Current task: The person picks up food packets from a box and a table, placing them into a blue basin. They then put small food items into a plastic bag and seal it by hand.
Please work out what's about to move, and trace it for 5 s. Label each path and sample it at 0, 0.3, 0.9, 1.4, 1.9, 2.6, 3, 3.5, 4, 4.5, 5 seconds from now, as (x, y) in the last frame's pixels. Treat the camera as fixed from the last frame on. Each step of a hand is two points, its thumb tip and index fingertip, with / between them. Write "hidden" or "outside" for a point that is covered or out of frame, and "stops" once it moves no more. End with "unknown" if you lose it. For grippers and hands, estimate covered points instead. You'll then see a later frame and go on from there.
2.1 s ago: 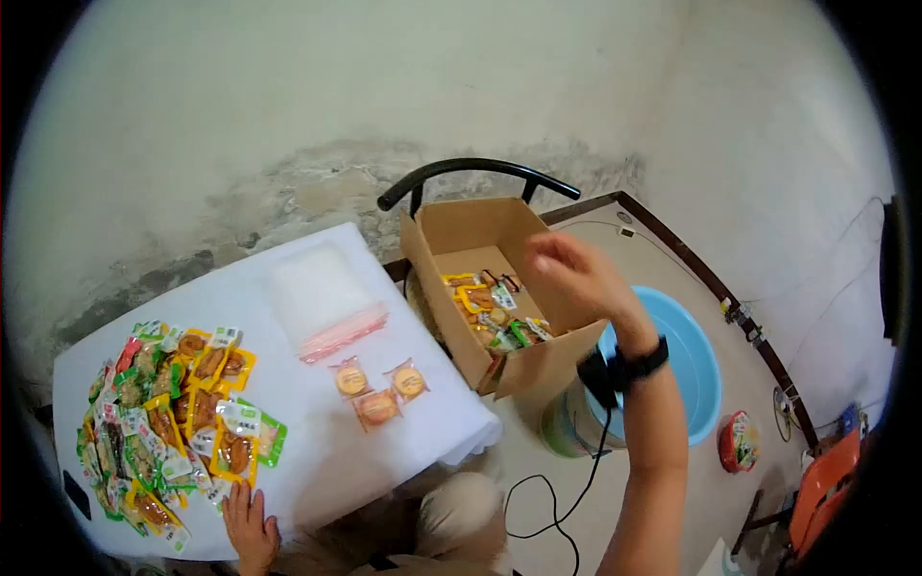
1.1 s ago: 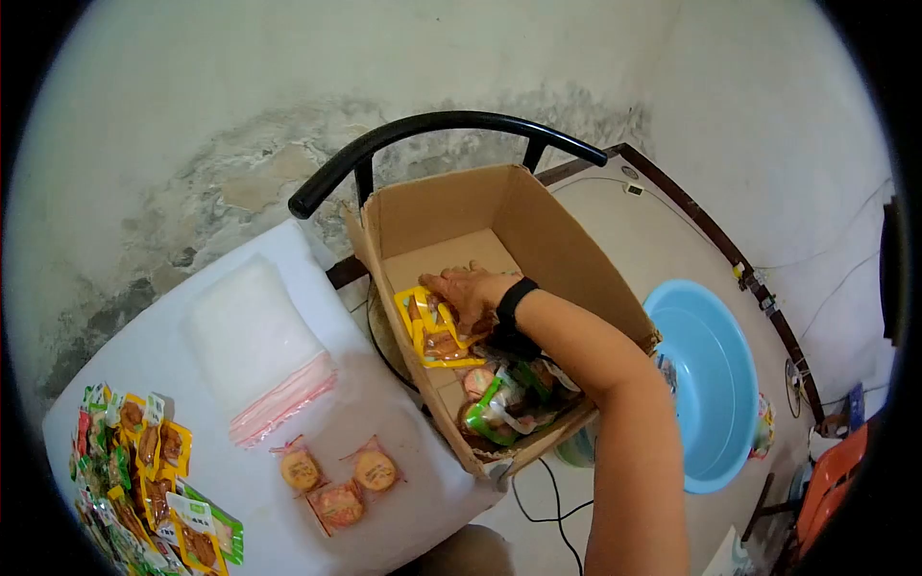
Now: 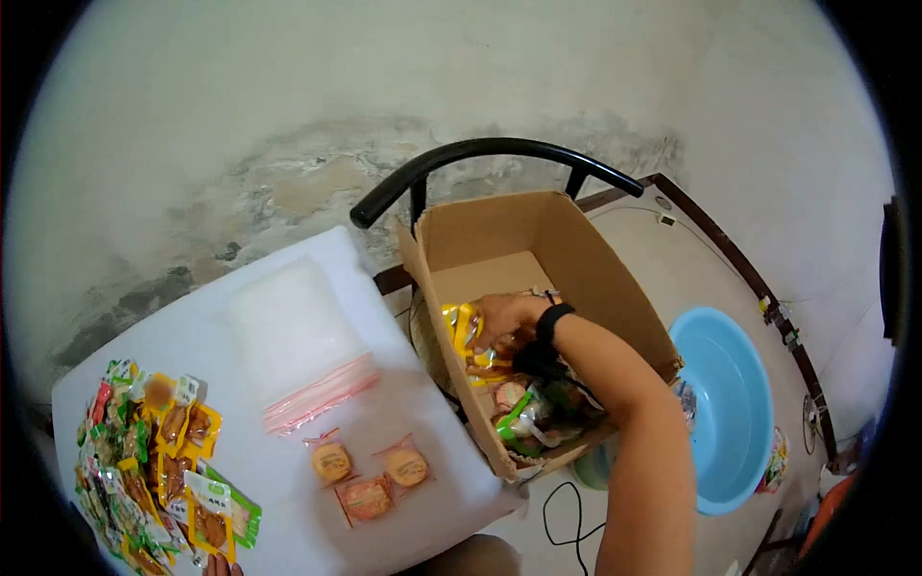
bunch of yellow snack packets: (473, 338) (526, 253) outside (173, 571) (70, 441) (72, 438) (74, 447) stops
bunch of yellow and green snack packets: (566, 399) (566, 399) (566, 399) (566, 399) (566, 399) (566, 399) (566, 399) (566, 399) (579, 393) (565, 376) (562, 316)
left hand: outside/(232, 564) outside/(233, 567) outside/(215, 540) (156, 552)/(139, 524) (61, 447)/(60, 441) (76, 453)/(68, 434) outside/(232, 570) outside/(246, 563) stops
right hand: (478, 349)/(472, 328) (522, 253)/(524, 226) (300, 493)/(292, 457) (156, 532)/(157, 511) outside/(238, 564) outside (645, 486)/(647, 438) (590, 359)/(573, 330) (584, 392)/(578, 372) (564, 367)/(560, 356) (562, 293)/(555, 289)

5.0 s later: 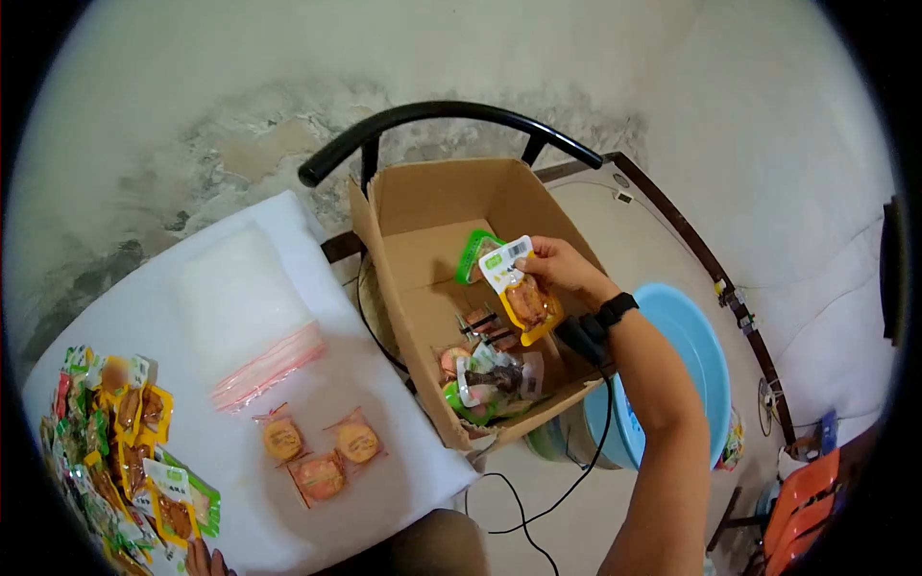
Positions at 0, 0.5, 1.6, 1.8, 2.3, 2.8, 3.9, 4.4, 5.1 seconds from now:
bunch of yellow and green snack packets: (514, 285) (370, 435) (134, 407) (122, 391) stops
bunch of green and clear dark snack packets: (493, 382) (493, 382) (493, 382) (493, 382) (493, 382) (475, 370) (493, 343) (518, 374) (143, 446)
left hand: (226, 571)/(212, 550) (234, 572)/(199, 555) (98, 451)/(78, 423) (223, 555)/(203, 532) (237, 550)/(224, 531) (238, 549)/(222, 528) (239, 551)/(226, 534) (247, 560)/(226, 542) (147, 468)/(110, 439)
right hand: (515, 261)/(508, 257) (351, 442)/(332, 419) (488, 554)/(473, 522) (586, 392)/(574, 350) (521, 335)/(518, 318) (495, 363)/(480, 349) (538, 344)/(528, 332) (561, 420)/(535, 380) (233, 558)/(218, 513)

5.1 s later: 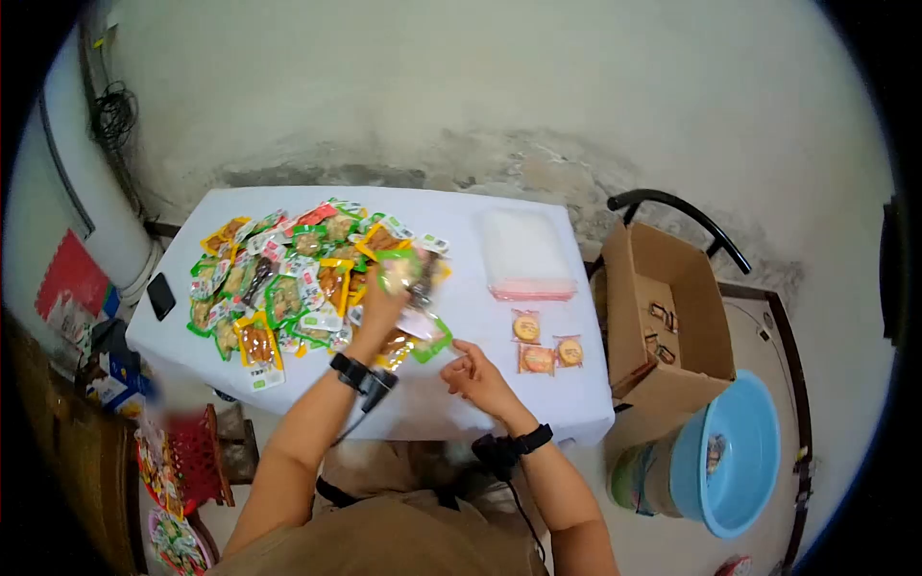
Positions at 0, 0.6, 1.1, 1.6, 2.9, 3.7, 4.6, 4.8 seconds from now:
green snack packet with white top: (655, 371) (655, 371) (655, 371) (645, 382) (358, 300) stops
blue plastic basin: (728, 454) (728, 454) (728, 454) (728, 454) (728, 454) (732, 456) (730, 458) (757, 468)
clear plastic bag of small snacks: (715, 454) (715, 454) (715, 454) (715, 454) (715, 454) (715, 454) (714, 454) (748, 463)
left hand: (407, 293)/(384, 260) (452, 386)/(462, 357) (460, 391)/(462, 373) (466, 387)/(463, 370) (337, 320)/(330, 298) (453, 391)/(462, 372) (479, 401)/(488, 388) (478, 402)/(484, 386)
right hand: (444, 372)/(454, 343) (682, 408)/(681, 388) (673, 348)/(663, 337) (645, 384)/(641, 378) (490, 404)/(485, 397) (686, 503)/(712, 491) (691, 510)/(706, 509) (716, 518)/(731, 518)

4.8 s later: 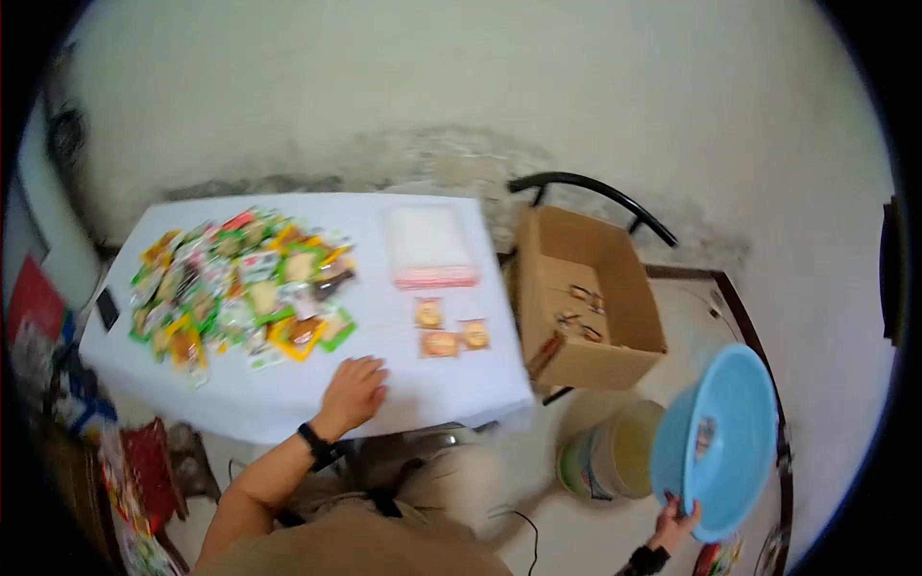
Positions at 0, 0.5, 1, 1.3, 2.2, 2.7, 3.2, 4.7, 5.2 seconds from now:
blue plastic basin: (717, 441) (734, 272) (106, 330) (81, 439) (115, 451) (122, 421) (97, 443) (116, 426) (131, 404)
clear plastic bag of small snacks: (705, 436) (708, 278) (91, 347) (88, 454) (136, 466) (153, 441) (126, 470) hidden (213, 355)
left hand: (382, 386)/(385, 371) (318, 404)/(314, 373) unknown
right hand: (676, 496)/(694, 495) (749, 446)/(753, 432) (161, 377)/(167, 348) (124, 448)/(128, 441) (158, 456)/(162, 440) (169, 433)/(173, 406) (132, 439)/(137, 430) (137, 436)/(140, 398) (204, 396)/(230, 352)

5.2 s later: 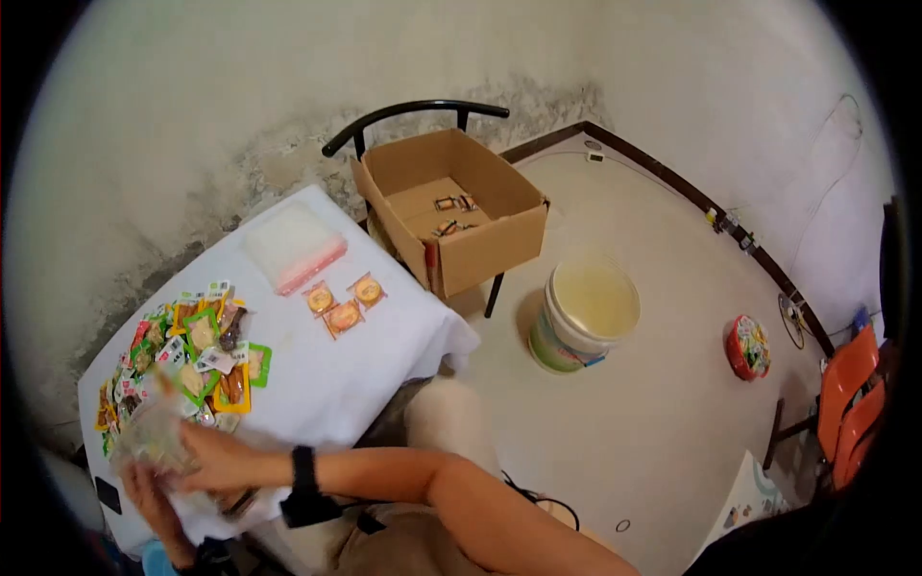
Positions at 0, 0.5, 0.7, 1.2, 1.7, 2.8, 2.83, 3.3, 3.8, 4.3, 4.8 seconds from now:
clear plastic bag of small snacks: (180, 454) (359, 291) (432, 107) (407, 166) (412, 179) stops
pair of black-striped wrapped biscuits: (455, 203) (455, 203) (454, 204) (452, 206) (450, 208) (446, 278) (445, 276) (445, 264) (370, 218) (316, 324) (316, 324)
left hand: (141, 466)/(139, 448) (342, 355)/(319, 317) (335, 375)/(318, 348) (331, 383)/(320, 365) (328, 378)/(318, 358) (331, 376)/(322, 362) (331, 376)/(322, 362) (328, 378)/(321, 362) (333, 388)/(321, 366) (333, 390)/(323, 369) (449, 260)/(447, 227)
right hand: (187, 485)/(182, 437) (356, 267)/(358, 256) (426, 104)/(432, 106) (411, 157)/(422, 164) (456, 217)/(450, 198) (453, 271)/(441, 260) (451, 271)/(441, 259) (442, 263)/(428, 266) (372, 202)/(361, 196) (390, 204)/(381, 199) (477, 237)/(471, 223)

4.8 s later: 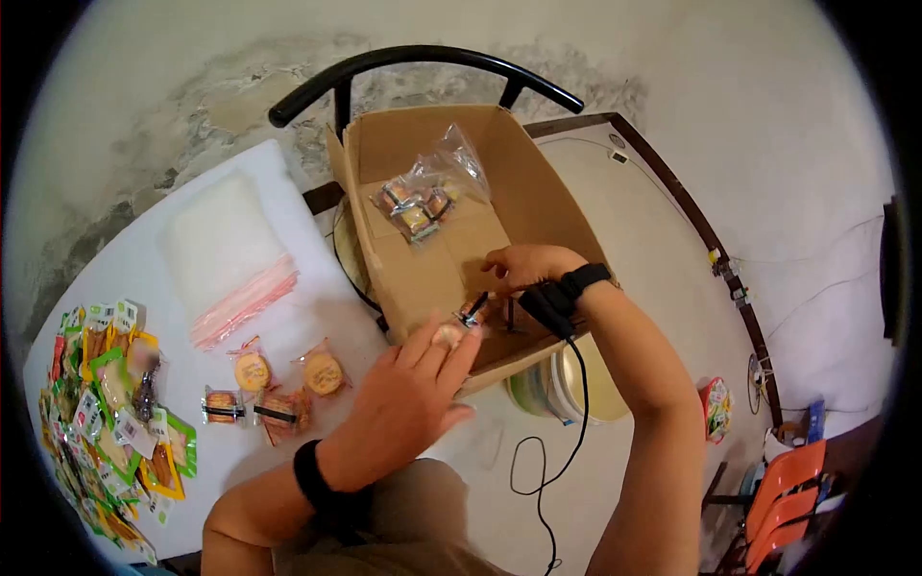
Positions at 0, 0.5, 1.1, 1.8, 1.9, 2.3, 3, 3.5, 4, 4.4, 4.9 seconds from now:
bunch of pink and black-striped wrapped biscuits: (464, 320) (466, 324) (437, 361) (461, 356) (462, 353) (465, 259) (241, 406) stops
bunch of yellow and black-striped wrapped biscuits: (443, 351) (443, 351) (443, 351) (443, 351) (443, 351) (443, 351) (443, 351) (456, 362) (442, 368) (488, 242) (282, 497)
open cardboard box: (468, 245) (469, 251) (463, 249) (462, 246) (458, 245) (428, 240) (452, 250) (466, 247) (463, 242) (444, 236) (382, 306)
left hand: (462, 401)/(472, 348) (457, 425)/(457, 420) (453, 428)/(455, 416) (450, 419)/(447, 415) (454, 417)/(452, 412) (458, 402)/(466, 372) (461, 414)/(475, 391) (459, 423)/(472, 408) (456, 421)/(468, 403) (457, 377)/(465, 353) (395, 502)/(393, 484)
right hand: (496, 302)/(489, 265) (497, 329)/(489, 290) (465, 384)/(427, 344) (465, 376)/(442, 362) (468, 381)/(449, 365) (466, 257)/(454, 224) (455, 292)/(446, 271) (496, 361)/(486, 348) (459, 389)/(444, 378) (511, 229)/(504, 215) (341, 435)/(322, 378)

